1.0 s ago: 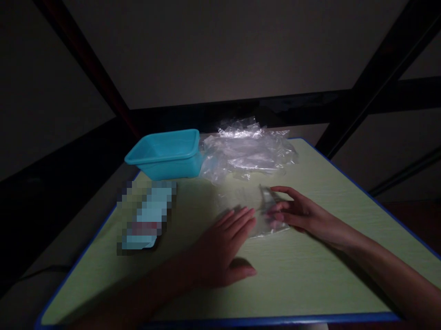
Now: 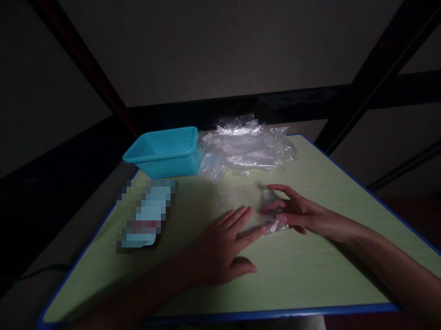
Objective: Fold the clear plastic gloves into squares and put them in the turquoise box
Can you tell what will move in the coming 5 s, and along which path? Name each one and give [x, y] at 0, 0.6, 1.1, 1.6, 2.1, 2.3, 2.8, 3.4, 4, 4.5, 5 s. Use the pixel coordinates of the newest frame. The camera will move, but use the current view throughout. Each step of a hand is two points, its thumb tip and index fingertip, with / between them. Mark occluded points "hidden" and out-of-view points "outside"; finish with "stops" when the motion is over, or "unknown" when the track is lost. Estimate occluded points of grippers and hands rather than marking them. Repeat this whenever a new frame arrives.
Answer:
clear plastic glove: [249, 209] [248, 210] [251, 212] [252, 214] stops
left hand: [255, 275]/[266, 228] [253, 271]/[263, 228] [254, 273]/[263, 236] [254, 275]/[262, 231] [253, 276]/[264, 235] [255, 274]/[263, 232] [225, 287]/[234, 230] unknown
right hand: [275, 217]/[265, 189] [280, 226]/[277, 201] [288, 234]/[283, 210] [283, 226]/[282, 206] [287, 235]/[280, 216] [292, 250]/[277, 229] [300, 299]/[275, 245] [303, 302]/[276, 246] [264, 283]/[249, 229] stops

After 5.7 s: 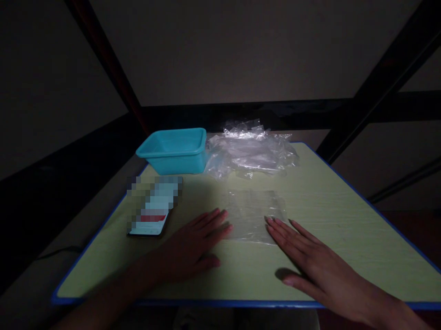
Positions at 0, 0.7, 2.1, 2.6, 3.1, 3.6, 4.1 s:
clear plastic glove: [256, 216] [255, 216] [273, 220] [258, 229] [257, 229] [257, 230] [263, 220]
left hand: [221, 267]/[233, 228] [223, 252]/[234, 213] [225, 203]/[222, 211] [230, 194]/[228, 200] [231, 198]/[231, 204] [230, 197]/[229, 204] [211, 182]/[212, 183]
right hand: [280, 276]/[268, 228] [291, 245]/[273, 240] [312, 201]/[312, 208] [277, 203]/[279, 206] [277, 204]/[272, 198] [277, 207]/[272, 208] [284, 203]/[279, 204]

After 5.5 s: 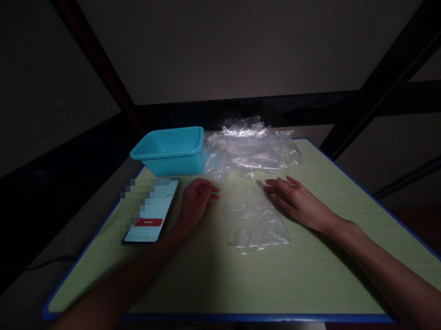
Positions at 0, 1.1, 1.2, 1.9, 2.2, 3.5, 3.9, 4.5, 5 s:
left hand: [212, 189]/[211, 188] [244, 243]/[249, 235] [243, 242]/[248, 234] [242, 238]/[247, 232] [243, 238]/[249, 232] [241, 237]/[249, 234] [243, 239]/[245, 245] [243, 238]/[244, 245] [247, 251]/[246, 243]
right hand: [269, 196]/[260, 188] [270, 206]/[258, 199] [270, 206]/[258, 200] [273, 216]/[258, 197] [273, 219]/[259, 197] [278, 230]/[273, 228] [291, 244]/[295, 250] [287, 239]/[295, 252] [291, 239]/[294, 252]

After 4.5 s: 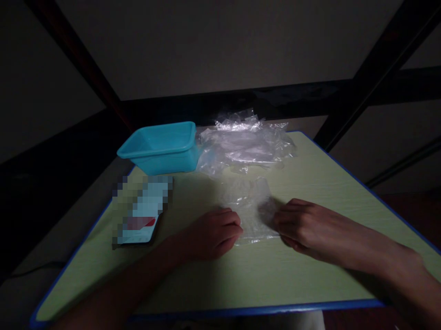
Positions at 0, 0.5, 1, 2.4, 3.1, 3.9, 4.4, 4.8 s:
clear plastic glove: [249, 211] [249, 206] [247, 206] [247, 200] [247, 201] [249, 197] stops
left hand: [238, 233]/[240, 240] [242, 245]/[241, 238] [240, 229]/[238, 238] [227, 217]/[233, 221] [226, 213]/[229, 216] [221, 208]/[223, 213] [223, 203]/[222, 195] [223, 202]/[222, 191]
right hand: [282, 232]/[290, 244] [286, 231]/[289, 244] [283, 242]/[281, 239] [271, 219]/[259, 222] [273, 222]/[258, 224] [266, 194]/[276, 208] [259, 192]/[258, 182] [267, 189]/[265, 175]

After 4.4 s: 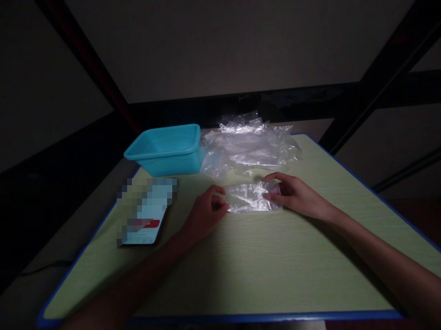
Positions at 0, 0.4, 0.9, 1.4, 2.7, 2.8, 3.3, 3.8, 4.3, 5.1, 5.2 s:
left hand: [227, 206]/[226, 198] [227, 205]/[226, 194] [228, 206]/[226, 192] [228, 206]/[226, 193] [228, 205]/[226, 193] [228, 205]/[226, 193] [228, 206]/[226, 194] [228, 206]/[227, 194] [228, 207]/[228, 194] [252, 243]/[262, 213] [254, 247]/[262, 213]
right hand: [264, 196]/[263, 186] [272, 193]/[269, 178] [270, 191]/[268, 178] [272, 188]/[274, 178] [272, 200]/[273, 187] [272, 200]/[273, 188] [272, 202]/[273, 190] [272, 202]/[275, 192] [275, 204]/[274, 198] [273, 206]/[261, 201] [273, 207]/[258, 200]

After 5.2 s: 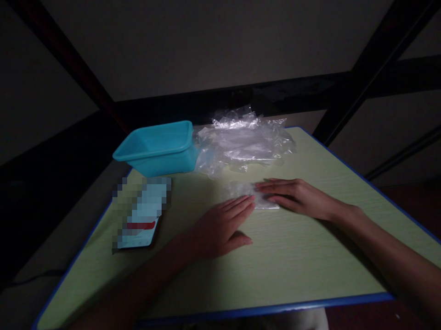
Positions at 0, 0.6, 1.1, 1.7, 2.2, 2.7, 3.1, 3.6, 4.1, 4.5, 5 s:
left hand: [252, 242]/[258, 208] [254, 247]/[258, 208] [252, 246]/[256, 208] [248, 247]/[252, 208] [270, 243]/[269, 205] [276, 252]/[278, 212] [271, 220]/[265, 193] [268, 216]/[255, 187] [249, 211]/[238, 186] [249, 211]/[239, 186] [242, 212]/[234, 178]
right hand: [269, 201]/[254, 194] [267, 207]/[250, 191] [271, 213]/[251, 191] [271, 213]/[251, 192] [275, 223]/[252, 182] unknown

